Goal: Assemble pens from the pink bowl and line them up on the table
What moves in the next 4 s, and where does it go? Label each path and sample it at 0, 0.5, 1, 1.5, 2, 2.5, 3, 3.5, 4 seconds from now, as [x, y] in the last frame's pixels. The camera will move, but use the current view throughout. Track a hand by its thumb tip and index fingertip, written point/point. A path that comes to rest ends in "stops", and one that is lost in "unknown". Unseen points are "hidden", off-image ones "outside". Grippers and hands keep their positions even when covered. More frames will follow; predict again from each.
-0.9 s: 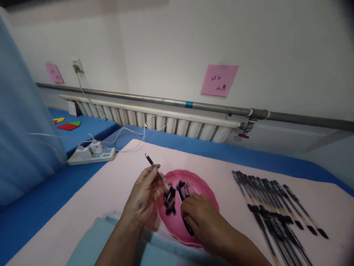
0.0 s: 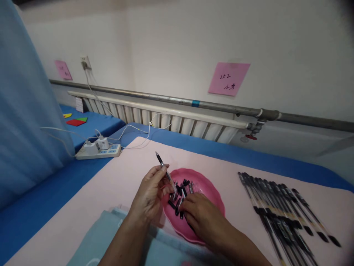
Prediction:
black gel pen with clear barrel: [166, 172] [168, 173] [177, 182] [185, 185] [179, 181] [185, 190] [193, 192] [204, 202] [208, 206]
small black end plug: hidden hidden [194, 193] [194, 193] [195, 196] [220, 219] [224, 235] [225, 236] [228, 234]
left hand: [170, 166]/[168, 166] [171, 167]/[168, 167] [188, 185]/[186, 183] [198, 189]/[194, 189] [194, 183]/[187, 188] [198, 190]/[193, 194] [199, 191]/[196, 185] [211, 202]/[207, 195] [219, 207]/[210, 197]
right hand: [185, 210]/[180, 214] [186, 211]/[181, 214] [195, 193]/[193, 192] [196, 192]/[195, 197] [194, 198]/[197, 201] [220, 226]/[219, 220] [226, 240]/[222, 239] [226, 240]/[221, 239] [230, 239]/[220, 237]

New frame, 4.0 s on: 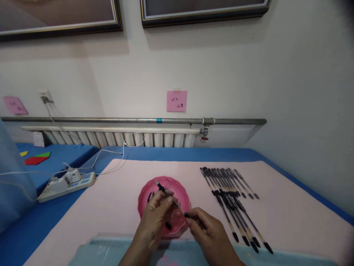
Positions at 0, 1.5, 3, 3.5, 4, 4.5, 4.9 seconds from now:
black gel pen with clear barrel: [170, 199] [172, 205] [171, 204] [173, 205] [176, 211] [152, 193] [186, 211]
small black end plug: [186, 215] hidden [186, 221] [184, 228] [180, 235] [156, 211] [191, 237]
left hand: [174, 196]/[172, 192] [182, 205]/[178, 208] [181, 206]/[177, 208] [181, 206]/[177, 208] [184, 210]/[184, 210] [160, 194]/[159, 186] [180, 204]/[182, 201]
right hand: [187, 218]/[183, 220] [185, 219]/[188, 233] [183, 221]/[182, 229] [183, 222]/[187, 236] [189, 210]/[191, 221] [189, 207]/[191, 218] [184, 215]/[182, 212]

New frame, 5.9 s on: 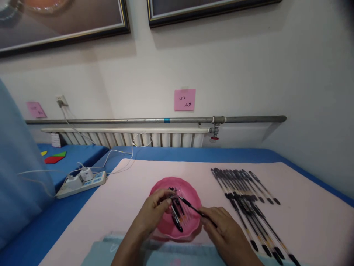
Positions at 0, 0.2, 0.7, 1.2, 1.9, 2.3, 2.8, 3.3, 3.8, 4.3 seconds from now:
black gel pen with clear barrel: [196, 211] [196, 210] [193, 216] [196, 207] [277, 230] [277, 233] hidden hidden hidden hidden
pen cap with black clip: [170, 196] [170, 199] [173, 211] [183, 196] hidden hidden hidden hidden hidden hidden
left hand: [172, 198]/[176, 194] [173, 201]/[178, 196] [173, 210]/[181, 210] [176, 206]/[173, 186] [177, 207]/[174, 194] [171, 200]/[169, 191] [151, 181]/[154, 186] [149, 180]/[151, 185] [161, 194]/[164, 196] [163, 195]/[165, 198]
right hand: [204, 216]/[195, 211] [206, 216]/[197, 211] [204, 220]/[197, 218] [208, 217]/[200, 213] [287, 234]/[280, 236] [292, 232]/[282, 229] [207, 205]/[202, 205] [182, 179]/[178, 182] [182, 188]/[178, 192] [182, 198]/[179, 201]

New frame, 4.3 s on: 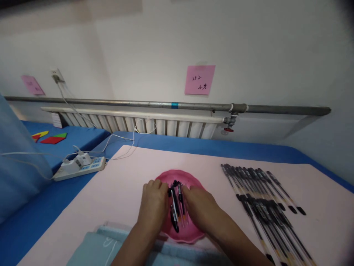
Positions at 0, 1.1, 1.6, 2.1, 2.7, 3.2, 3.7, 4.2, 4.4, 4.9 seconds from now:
clear pen barrel: hidden [187, 185] [199, 169] [199, 168] [188, 176] [177, 190] [166, 195] [159, 187] [157, 188] [155, 188]
black ink refill: hidden hidden [180, 192] [181, 192] [181, 188] [174, 194] [166, 190] [156, 183] [155, 185] [154, 185]
left hand: [165, 190]/[167, 193] [169, 195]/[170, 197] [177, 200]/[178, 206] [177, 200]/[180, 205] [179, 198]/[179, 207] [165, 181]/[172, 184] [161, 179]/[171, 186] [154, 176]/[158, 179] [154, 177]/[158, 180] [153, 178]/[157, 182]
right hand: [186, 195]/[182, 198] [185, 180]/[182, 174] [200, 163]/[201, 163] [199, 163]/[200, 162] [187, 172]/[188, 175] [181, 174]/[184, 179] [163, 196]/[164, 194] [168, 196]/[165, 189] [164, 198]/[162, 193] [164, 200]/[160, 200]

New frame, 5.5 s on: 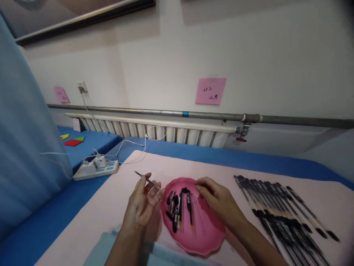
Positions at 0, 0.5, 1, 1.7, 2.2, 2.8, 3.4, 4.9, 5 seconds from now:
clear pen barrel: [150, 183] [153, 181] [156, 181] [160, 182] [165, 183] [165, 184] [166, 185] [176, 188] [186, 193]
black ink refill: [147, 180] [150, 178] [153, 178] [156, 179] [161, 182] [162, 183] [162, 183] [175, 185] [185, 190]
left hand: [146, 176]/[149, 175] [151, 177]/[154, 173] [154, 178]/[158, 174] [162, 180]/[162, 178] [168, 181]/[165, 182] [170, 182]/[167, 183] [171, 182]/[169, 183] [183, 196]/[186, 192] [192, 202]/[194, 200]
right hand: [197, 186]/[195, 189] [193, 198]/[185, 200] [187, 192]/[182, 197] [183, 185]/[185, 186] [181, 187]/[182, 186] [182, 189]/[184, 187] [182, 192]/[180, 191] unknown

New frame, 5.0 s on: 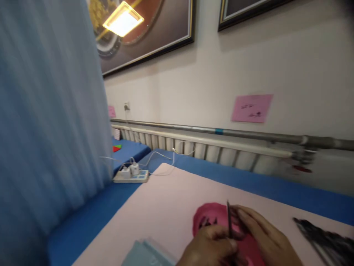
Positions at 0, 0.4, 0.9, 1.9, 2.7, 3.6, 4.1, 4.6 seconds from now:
clear pen barrel: [230, 225] [244, 244] [241, 241] [217, 219] [196, 204] hidden hidden hidden
black ink refill: [230, 221] [245, 239] [242, 237] [217, 219] [203, 216] outside hidden outside
left hand: [242, 239]/[241, 237] [256, 260]/[257, 259] [248, 262]/[246, 265] [222, 218]/[225, 219] [197, 201]/[199, 198] unknown
right hand: [244, 214]/[238, 211] [247, 212]/[244, 219] [250, 216]/[251, 223] [248, 209]/[248, 218] [235, 227]/[231, 222] unknown

